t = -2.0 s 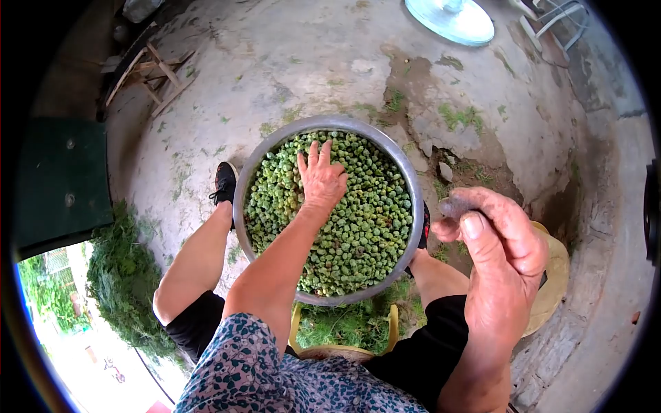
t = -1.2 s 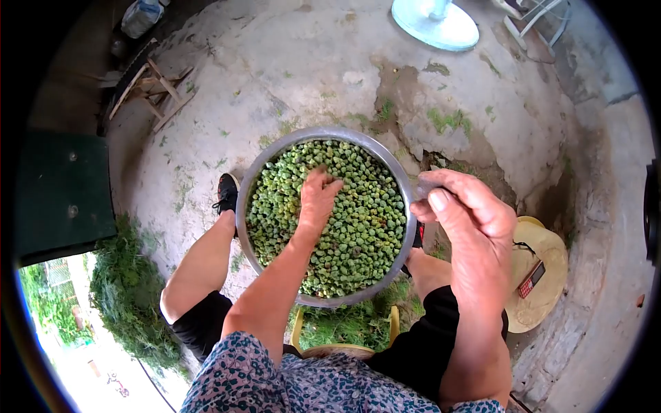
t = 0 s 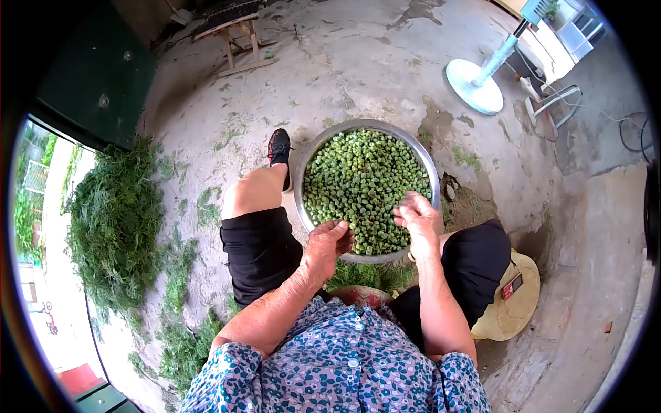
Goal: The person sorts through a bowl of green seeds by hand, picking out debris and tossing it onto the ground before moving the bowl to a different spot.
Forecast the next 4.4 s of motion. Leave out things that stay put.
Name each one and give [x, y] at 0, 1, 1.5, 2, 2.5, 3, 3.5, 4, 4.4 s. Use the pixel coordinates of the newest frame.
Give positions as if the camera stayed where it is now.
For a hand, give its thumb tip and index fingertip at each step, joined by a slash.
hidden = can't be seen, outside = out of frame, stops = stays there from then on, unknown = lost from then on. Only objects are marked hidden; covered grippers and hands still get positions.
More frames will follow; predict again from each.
left hand: [343, 222]/[345, 226] [341, 280]/[341, 283] [335, 269]/[333, 270] [343, 126]/[339, 122] [346, 121]/[344, 117] [352, 114]/[349, 112] stops
right hand: [398, 208]/[400, 195] [413, 212]/[414, 199] [418, 211]/[416, 204] [391, 214]/[389, 204] [356, 206]/[346, 193] [362, 197]/[353, 181] [385, 173]/[382, 164] [344, 229]/[335, 215] [345, 203]/[337, 191]

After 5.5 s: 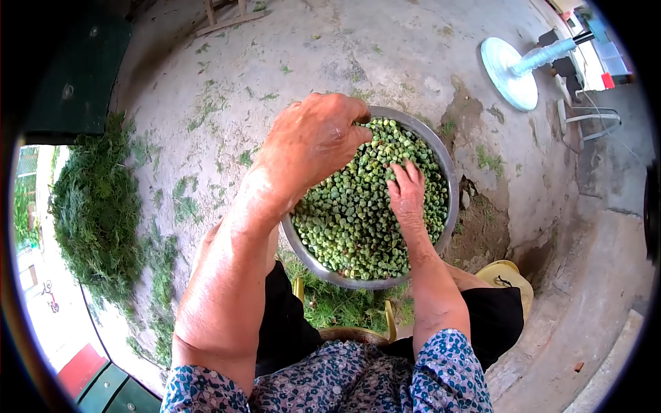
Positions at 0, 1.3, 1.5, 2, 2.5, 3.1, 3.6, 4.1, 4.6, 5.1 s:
small dark bit of debris: hidden hidden [382, 172] [438, 183] [446, 174] [449, 178] hidden hidden hidden hidden
left hand: [361, 132]/[356, 119] [365, 137]/[363, 123] [372, 142]/[370, 131] [435, 199]/[437, 178] [445, 182]/[442, 163] [444, 187]/[439, 174] [406, 171]/[414, 153] [408, 166]/[408, 146] [402, 151]/[401, 130] [395, 141]/[394, 122]
right hand: [389, 183]/[392, 166] [367, 181]/[364, 179] [379, 179]/[382, 175] [444, 190]/[443, 186] [456, 183]/[448, 175] [451, 185]/[453, 183] [536, 187]/[539, 179] [526, 189]/[529, 180] [377, 235]/[365, 227] [383, 203]/[384, 193]

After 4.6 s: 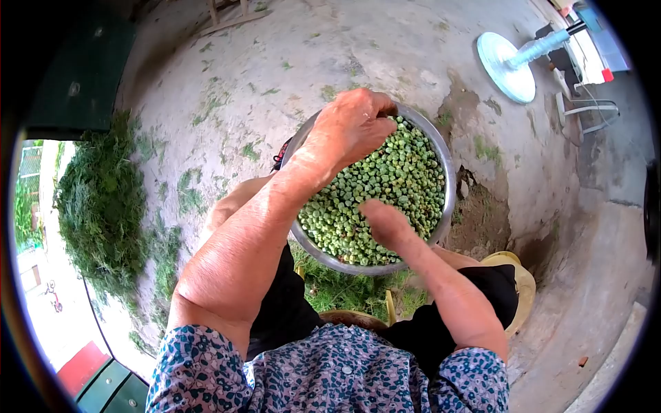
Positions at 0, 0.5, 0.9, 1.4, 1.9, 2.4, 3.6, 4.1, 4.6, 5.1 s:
small dark bit of debris: hidden hidden hidden [377, 160] [412, 151] hidden hidden hidden hidden hidden
left hand: [389, 126]/[389, 109] [382, 116]/[381, 101] [374, 110]/[373, 99] [371, 118]/[372, 105] [407, 151]/[410, 145] [381, 150]/[389, 139] [159, 188]/[156, 167] [251, 294]/[249, 296] [257, 280]/[255, 280] [256, 281]/[253, 280]
right hand: [374, 217]/[362, 210] [380, 187]/[380, 178] [370, 183]/[372, 176] [371, 164]/[374, 163] [412, 156]/[414, 155] [507, 169]/[509, 167] [504, 214]/[504, 206] [506, 226]/[508, 220] [513, 237]/[512, 229] [497, 236]/[495, 233]

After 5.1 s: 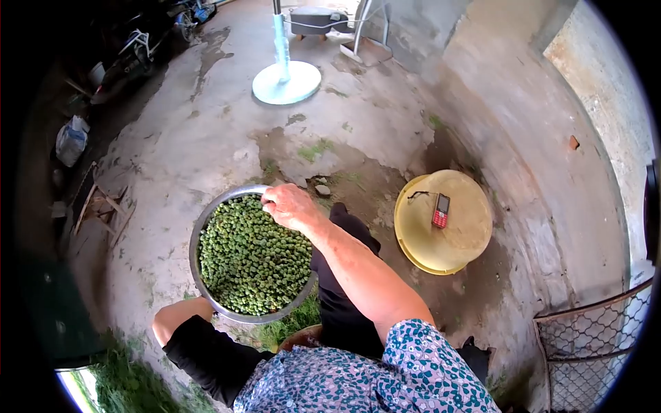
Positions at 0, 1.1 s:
left hand: [244, 368]/[244, 369] [187, 398]/[175, 392]

